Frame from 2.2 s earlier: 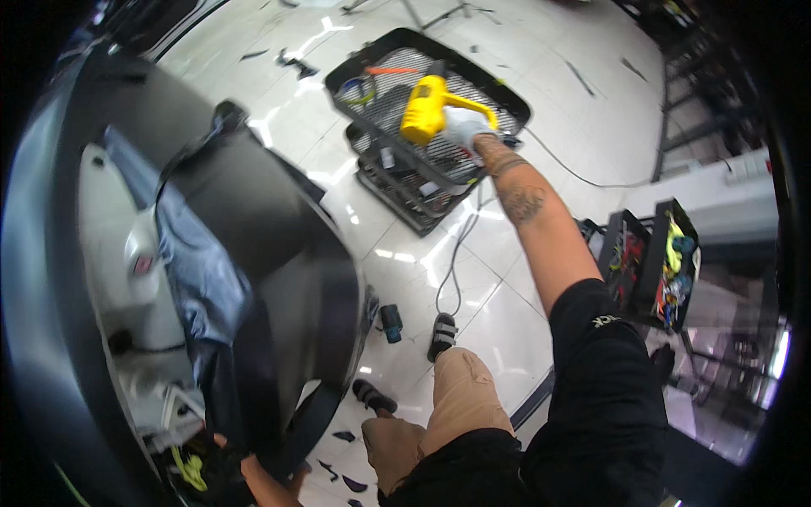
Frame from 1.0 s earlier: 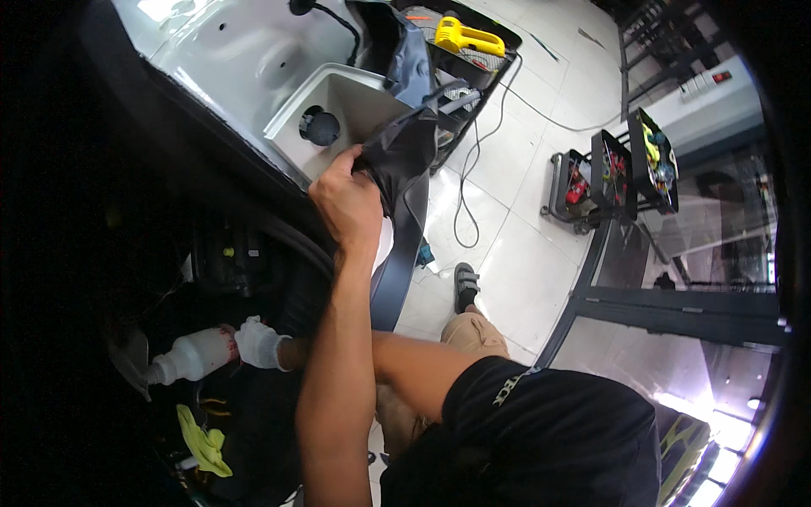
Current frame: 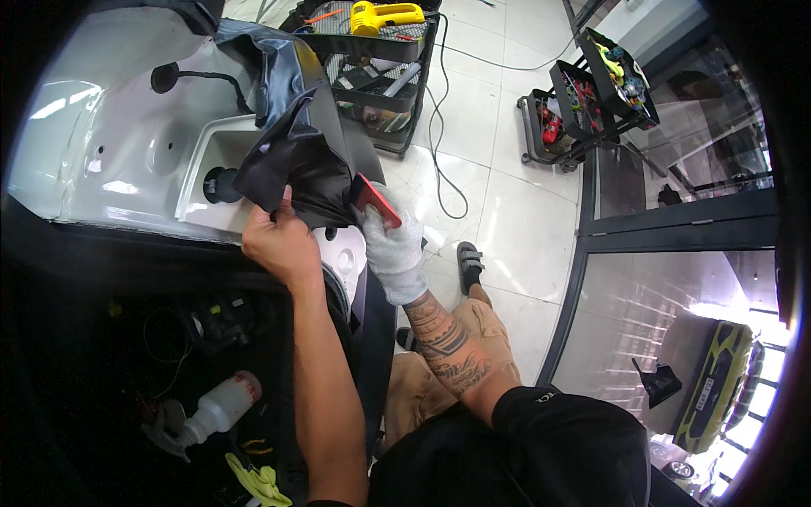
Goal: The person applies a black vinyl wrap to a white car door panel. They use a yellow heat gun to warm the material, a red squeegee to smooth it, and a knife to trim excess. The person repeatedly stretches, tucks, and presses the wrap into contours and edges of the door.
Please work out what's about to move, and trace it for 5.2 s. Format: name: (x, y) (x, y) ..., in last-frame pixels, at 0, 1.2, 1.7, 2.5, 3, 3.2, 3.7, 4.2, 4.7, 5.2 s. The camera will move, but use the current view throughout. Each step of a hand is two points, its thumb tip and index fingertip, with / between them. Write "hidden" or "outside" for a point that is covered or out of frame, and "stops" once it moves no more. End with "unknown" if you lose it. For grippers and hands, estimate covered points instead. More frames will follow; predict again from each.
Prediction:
red squeegee: (376, 202) (348, 183) (320, 168) (398, 236) (394, 253) (416, 239) (420, 210) (398, 239) (330, 203) (356, 232)
black vinyl wrap sheet: (299, 155) (303, 151) (285, 151) (310, 147) (331, 128) (312, 132) (309, 136) (322, 134) (312, 149) (303, 144)
left hand: (283, 187)/(278, 185) (290, 184)/(288, 184) (275, 177)/(274, 179) (335, 216)/(296, 219) (334, 206)/(328, 209) (323, 213)/(315, 221) (321, 210)/(313, 214) (320, 202)/(313, 208) (318, 208)/(313, 213) (316, 208)/(310, 213)
right hand: (362, 207)/(365, 187) (350, 184)/(356, 161) (332, 171)/(340, 159) (413, 227)/(403, 195) (420, 245)/(405, 236) (432, 227)/(417, 221) (435, 211)/(408, 201) (412, 224)/(411, 217) (340, 203)/(353, 195) (356, 226)/(366, 219)

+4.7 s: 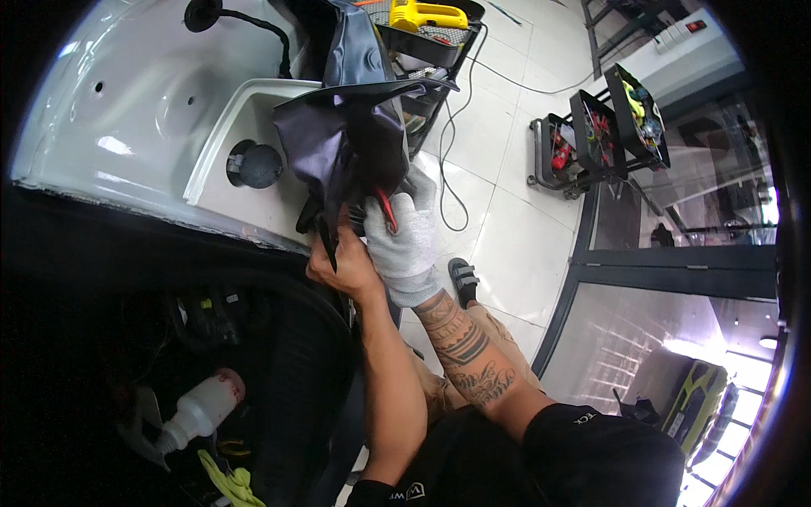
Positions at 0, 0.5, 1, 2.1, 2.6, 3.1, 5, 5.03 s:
red squeegee: (387, 210) (388, 227) (405, 242) (448, 286) (465, 260) (442, 253) (425, 252) (427, 254)
black vinyl wrap sheet: (345, 139) (346, 154) (351, 146) (344, 147) (346, 173) (344, 162) (373, 222) (372, 225)
left hand: (341, 206)/(333, 211) (338, 205)/(328, 210) (365, 203)/(333, 205) (358, 217)/(357, 235) (356, 215)/(356, 236) (354, 223)/(357, 241) (357, 220)/(348, 223) (360, 222)/(350, 222)
right hand: (370, 205)/(386, 199) (378, 232)/(388, 226) (395, 247)/(403, 238) (440, 283)/(445, 277) (456, 258)/(459, 252) (435, 249)/(439, 242) (422, 266)/(416, 246) (427, 258)/(418, 235)

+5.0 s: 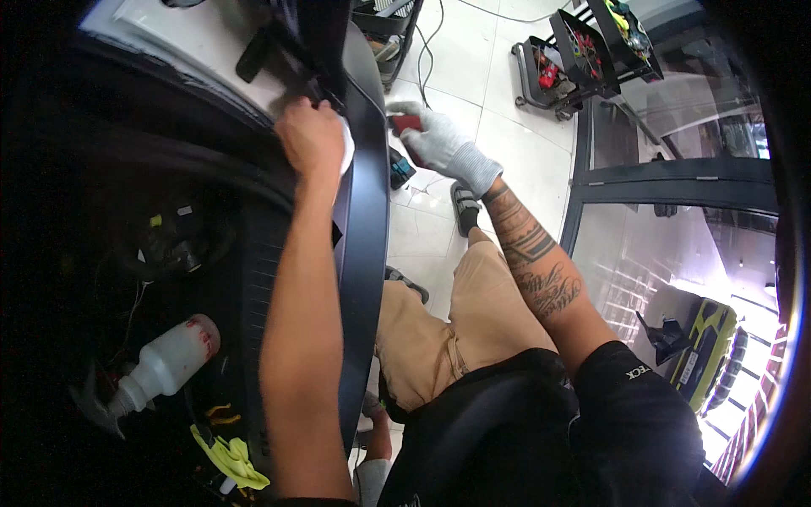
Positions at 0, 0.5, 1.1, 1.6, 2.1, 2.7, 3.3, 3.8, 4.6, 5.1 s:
red squeegee: (407, 132) hidden hidden hidden hidden (378, 372) (261, 335) (238, 308) (247, 318) (247, 318)
black vinyl wrap sheet: (314, 38) (295, 33) (281, 5) (281, 5) (281, 5) (281, 5) outside (331, 7) (280, 52) (304, 23)
left hand: (322, 101)/(312, 107) (328, 101)/(317, 105) (325, 135)/(319, 125) (430, 370)/(426, 371) (433, 411)/(435, 406) (373, 376)/(360, 358) (249, 340)/(234, 337) (258, 315)/(240, 320) (350, 117)/(324, 125) (323, 93)/(324, 110)
right hand: (407, 134)/(393, 114) (335, 83)/(350, 67) (434, 170)/(446, 158) (484, 172)/(479, 161) (442, 238)/(431, 231) (375, 293)/(380, 281) (360, 111)/(383, 101) (424, 150)/(418, 156) (437, 150)/(412, 158) (481, 156)/(469, 160)

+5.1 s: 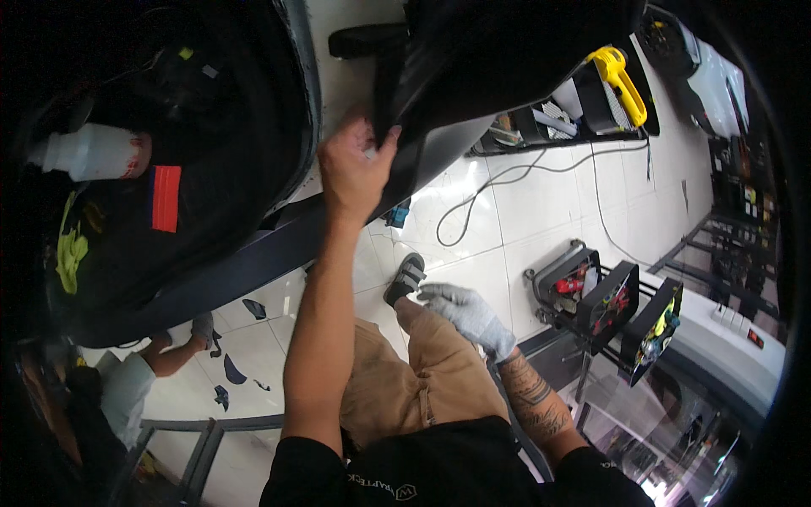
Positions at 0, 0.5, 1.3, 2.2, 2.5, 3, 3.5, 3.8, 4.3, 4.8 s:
black vinyl wrap sheet: (475, 63) (489, 95) (457, 43) (450, 60) (527, 68) (562, 83) (416, 3) stops
left hand: (400, 130)/(384, 140) (386, 123)/(378, 121) (415, 37)/outside (400, 110)/(370, 103) (395, 142)/(399, 114) (186, 167)/(146, 150) (150, 207)/(134, 196) (128, 212)/(134, 202) (228, 305)/(228, 295) (284, 371)/(283, 364)
right hand: (433, 302)/(425, 291) (430, 168)/(444, 169) (458, 106)/(574, 71) (417, 118)/(518, 94) (417, 118)/(517, 102) (436, 121)/(509, 108) (381, 459)/(363, 428) outside (645, 130)/(642, 122) (600, 71)/(600, 69)

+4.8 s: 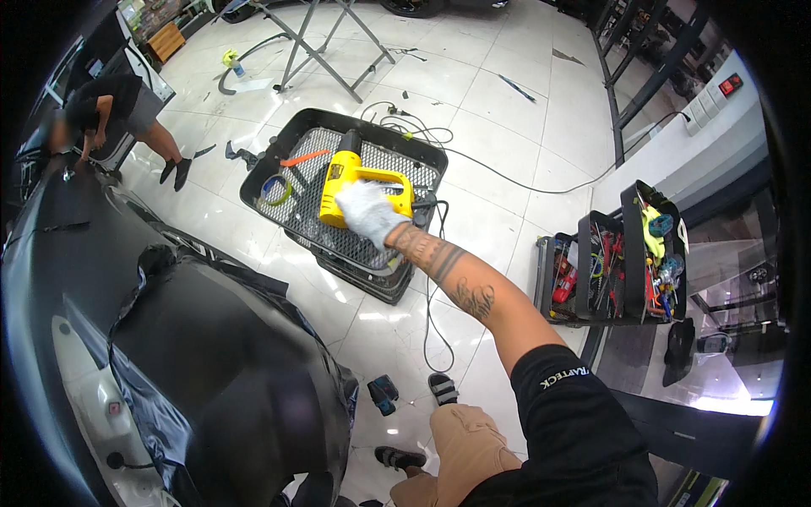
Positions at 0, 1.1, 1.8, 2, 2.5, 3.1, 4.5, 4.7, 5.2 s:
black vinyl wrap sheet: (203, 406) (203, 406) (259, 437) (261, 435) (248, 448) (243, 450) (240, 478) (234, 477) (229, 480)
slim silver knife: hidden (396, 139) (329, 460) (315, 453) (296, 453) (291, 457) (307, 501) (299, 499) (296, 495)
left hand: outside outside/(297, 506) (275, 449)/(280, 462) (271, 448)/(275, 459) (261, 467)/(252, 463) (260, 465)/(253, 458) (269, 473)/(262, 471) stops
right hand: (347, 207)/(347, 199) (405, 123)/(403, 122) (345, 474)/(339, 467) (333, 466)/(330, 458) (316, 461)/(308, 452) (311, 467)/(306, 458) (314, 498)/(300, 501) (303, 494)/(292, 499) (305, 490)/(291, 499)

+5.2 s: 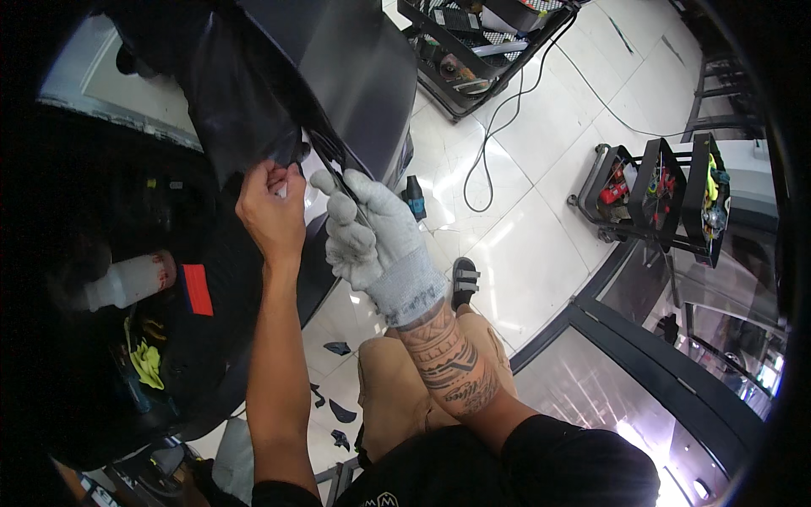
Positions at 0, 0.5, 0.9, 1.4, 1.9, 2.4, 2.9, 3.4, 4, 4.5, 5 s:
black vinyl wrap sheet: (241, 95) (232, 89) (245, 88) (288, 26) (288, 26) (288, 26) (288, 26) (334, 54) (285, 55) (312, 53) (298, 109)
slim silver knife: (337, 177) (323, 160) (281, 201) (247, 251) (248, 290) hidden hidden hidden hidden hidden hidden
black mesh tool cart: (482, 48) (482, 48) (482, 48) (482, 48) (482, 48) (482, 48) (499, 17) (511, 25) (519, 54) (512, 68) (505, 71)
left hand: (292, 170)/(279, 166) (290, 174)/(276, 168) (306, 174)/(295, 168) (281, 261)/(279, 261) (371, 347)/(361, 324) (259, 343)/(256, 331) (321, 206)/(306, 196) (317, 199)/(311, 193) (331, 157)/(324, 151) (332, 151)/(326, 147) (321, 146)/(309, 145)
right hand: (355, 174)/(325, 180) (342, 158)/(315, 163) (278, 179)/(256, 188) (245, 277)/(245, 296) (273, 289)/(270, 281) (270, 289)/(272, 278) outside (529, 36)/(541, 41) (560, 85)/(571, 89) (557, 81)/(569, 81) (565, 89)/(573, 87)

